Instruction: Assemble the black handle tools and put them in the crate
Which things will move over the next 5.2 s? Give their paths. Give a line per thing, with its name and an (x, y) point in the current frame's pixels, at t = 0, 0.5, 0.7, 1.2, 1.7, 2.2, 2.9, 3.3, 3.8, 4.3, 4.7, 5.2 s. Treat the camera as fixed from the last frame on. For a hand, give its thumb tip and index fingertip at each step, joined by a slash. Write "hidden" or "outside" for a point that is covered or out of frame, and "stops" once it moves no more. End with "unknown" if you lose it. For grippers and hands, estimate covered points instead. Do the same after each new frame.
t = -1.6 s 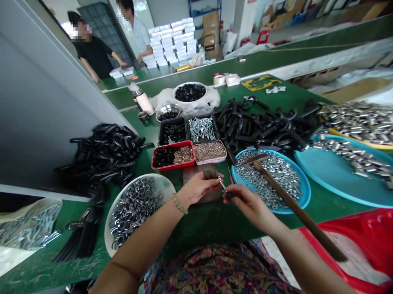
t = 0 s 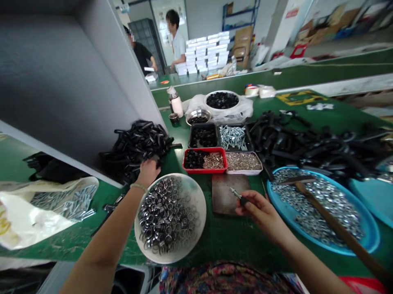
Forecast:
wooden-handled hammer: (332, 222) (332, 222) (332, 222) (332, 222) (332, 222) (332, 222) (332, 222) (332, 222) (332, 222) (302, 196) (251, 190) (350, 220)
bolt with black knob: (239, 197) (238, 198) (240, 205) (248, 217) (247, 214) (228, 193) (234, 199) (233, 199) (233, 197) (234, 199) (234, 198) (223, 175)
short black handle: (155, 161) (206, 196) (223, 203) (230, 203) (230, 203) (225, 186) (231, 191) (231, 191) (230, 190) (232, 191) (232, 191) (235, 185)
left hand: (159, 167)/(160, 162) (212, 178)/(208, 174) (235, 192)/(226, 185) (247, 213)/(238, 200) (248, 211)/(236, 197) (231, 197)/(230, 182) (233, 203)/(232, 184) (232, 203)/(231, 185) (233, 202)/(232, 185) (234, 204)/(231, 189) (232, 203)/(232, 187) (225, 172)/(233, 172)
right hand: (246, 201)/(241, 196) (244, 208)/(237, 199) (249, 215)/(236, 205) (254, 220)/(245, 215) (251, 217)/(247, 205) (233, 173)/(231, 174) (229, 170)/(227, 170) (240, 188)/(234, 183) (237, 187)/(229, 182) (301, 203)/(301, 194) (263, 202)/(255, 189) outside

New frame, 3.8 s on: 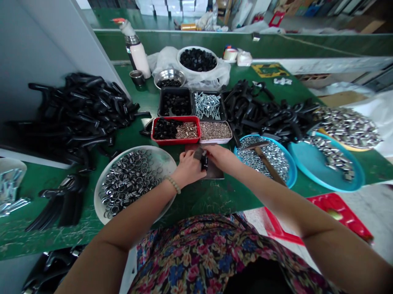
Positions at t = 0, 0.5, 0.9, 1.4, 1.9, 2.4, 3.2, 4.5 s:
wooden-handled hammer: (269, 167) (260, 158) (222, 156) (290, 171) stops
bolt with black knob: (204, 165) (206, 166) (206, 165) (194, 145) (204, 153) (203, 156) (201, 160) hidden
short black handle: (203, 158) (204, 159) (204, 159) (202, 153) (208, 162) (205, 166) (207, 159) (207, 183)
left hand: (204, 169)/(204, 154) (205, 170)/(204, 158) (204, 170)/(204, 155) (198, 140)/(207, 140) (218, 157)/(205, 146) (208, 150)/(204, 147) (217, 163)/(215, 152) (220, 162)/(213, 167)
right hand: (209, 156)/(202, 151) (258, 163)/(259, 156) (231, 166)/(225, 155) (323, 158)/(321, 157) unknown

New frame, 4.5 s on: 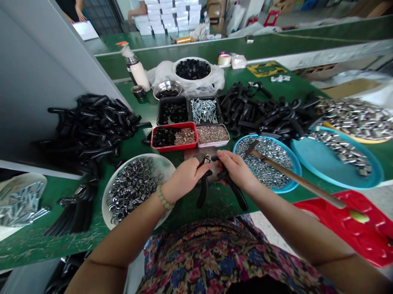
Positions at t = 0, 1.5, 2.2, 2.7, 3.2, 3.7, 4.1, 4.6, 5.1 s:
wooden-handled hammer: (286, 172) (286, 172) (286, 172) (286, 172) (288, 173) (258, 155) (231, 152) (260, 145) (284, 173)
short black handle: (203, 186) (189, 170) (189, 170) (194, 167) (195, 166) (200, 167) (200, 167) (204, 169) (197, 174)
long hooked black handle: (234, 186) (193, 159) (193, 159) (201, 156) (200, 155) (202, 156) (197, 158) (210, 165) (210, 172)
small metal sleeve: (213, 158) (206, 165) (206, 165) (206, 164) (205, 163) (208, 163) (208, 164) (217, 151) (200, 157)
left hand: (211, 165)/(207, 170) (180, 134)/(180, 135) (183, 134)/(184, 134) (195, 156)/(195, 150) (195, 157)/(198, 155) (200, 161)/(204, 157) (197, 171)/(201, 162) (204, 164)/(204, 168) (208, 134)/(205, 136)
right hand: (217, 152)/(219, 165) (190, 133)/(190, 135) (212, 159)/(214, 160) (213, 162)/(212, 160) (248, 158)/(246, 156) (257, 159)/(260, 157) (228, 162)/(224, 157) (257, 152)/(259, 146) (215, 132)/(216, 133)

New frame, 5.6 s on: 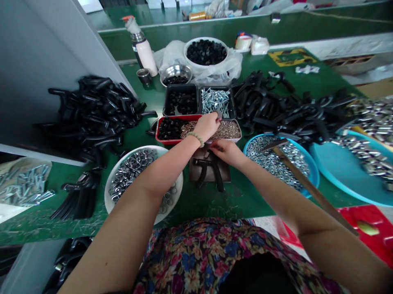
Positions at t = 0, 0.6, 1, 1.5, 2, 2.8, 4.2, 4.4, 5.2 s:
wooden-handled hammer: (305, 182) (305, 182) (305, 182) (305, 182) (280, 159) (231, 154) (256, 165) (256, 165) (249, 165)
short black handle: (203, 171) (200, 172) (204, 166) (206, 166) (206, 166) (205, 165) (201, 171) (204, 170) (210, 163)
left hand: (218, 119)/(218, 121) (205, 159)/(204, 159) (207, 162)/(205, 161) (206, 166)/(205, 167) (207, 172)/(203, 173) (207, 171)/(205, 172) (218, 140)/(220, 139) (212, 159)/(212, 158) (212, 164)/(209, 162)
right hand: (211, 149)/(209, 150) (211, 151)/(210, 151) (213, 152)/(212, 152) (213, 155)/(211, 155) (281, 169)/(282, 159) (236, 164)/(231, 151) (255, 174)/(250, 163) (254, 172)/(249, 162) (248, 174)/(245, 164)

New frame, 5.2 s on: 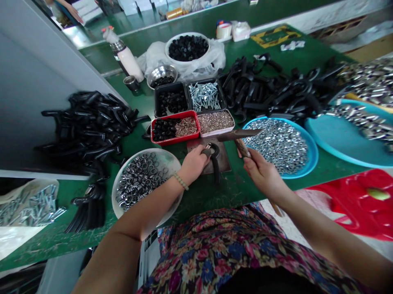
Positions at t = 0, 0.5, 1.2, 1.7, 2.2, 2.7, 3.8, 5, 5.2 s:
wooden-handled hammer: (244, 150) (242, 153) (219, 160) (262, 136) (291, 163) stops
short black handle: (208, 156) (209, 155) (200, 164) (201, 163) (216, 167) (218, 164) hidden hidden hidden
long hooked black handle: (216, 166) (216, 166) (216, 166) (216, 165) (234, 161) (228, 155) hidden hidden hidden
silver bolt: hidden hidden hidden hidden hidden hidden hidden (230, 140) (217, 137)
small black cap: hidden hidden hidden hidden (192, 151) (199, 169) hidden hidden hidden
left hand: (209, 157)/(207, 155) (209, 160)/(208, 162) (199, 179)/(203, 169) (173, 126)/(175, 126) (192, 154)/(190, 147) (201, 166)/(203, 157) unknown
right hand: (244, 159)/(241, 150) (242, 161)/(238, 153) (227, 170)/(220, 156) (260, 149)/(262, 141) (230, 154)/(231, 158) (224, 157)/(224, 159) (196, 97)/(200, 97) (230, 142)/(231, 139) (219, 142)/(219, 139)

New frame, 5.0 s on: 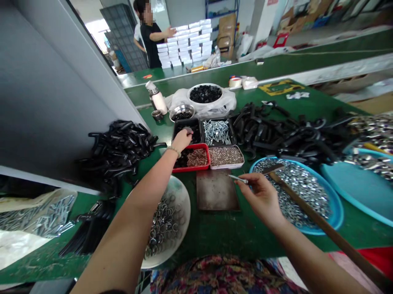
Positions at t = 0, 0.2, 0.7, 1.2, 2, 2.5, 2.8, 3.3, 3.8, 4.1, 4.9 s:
silver bolt: (238, 179) (226, 175) (223, 197) (218, 214) (207, 213) (306, 200) (311, 204) (257, 212) (240, 215) (247, 207) (234, 201)
black plastic knob: hidden (215, 168) (217, 190) (215, 218) (212, 225) (313, 211) (316, 218) (266, 225) (249, 226) (260, 217) (245, 211)
left hand: (192, 139)/(194, 136) (212, 163)/(213, 159) (218, 185)/(218, 184) (214, 220)/(219, 212) (189, 199)/(187, 198) (274, 206)/(274, 202) (282, 206)/(283, 206) (258, 206)/(256, 201) (240, 209)/(241, 209) (234, 206)/(242, 213) (191, 178)/(202, 170)
right hand: (239, 182)/(239, 178) (228, 180)/(228, 176) (221, 199)/(218, 198) (219, 206)/(221, 207) (218, 228)/(210, 223) (310, 216)/(307, 204) (322, 223)/(318, 214) (270, 227)/(261, 220) (254, 229)/(246, 221) (258, 219)/(252, 212) (247, 213)/(243, 207)

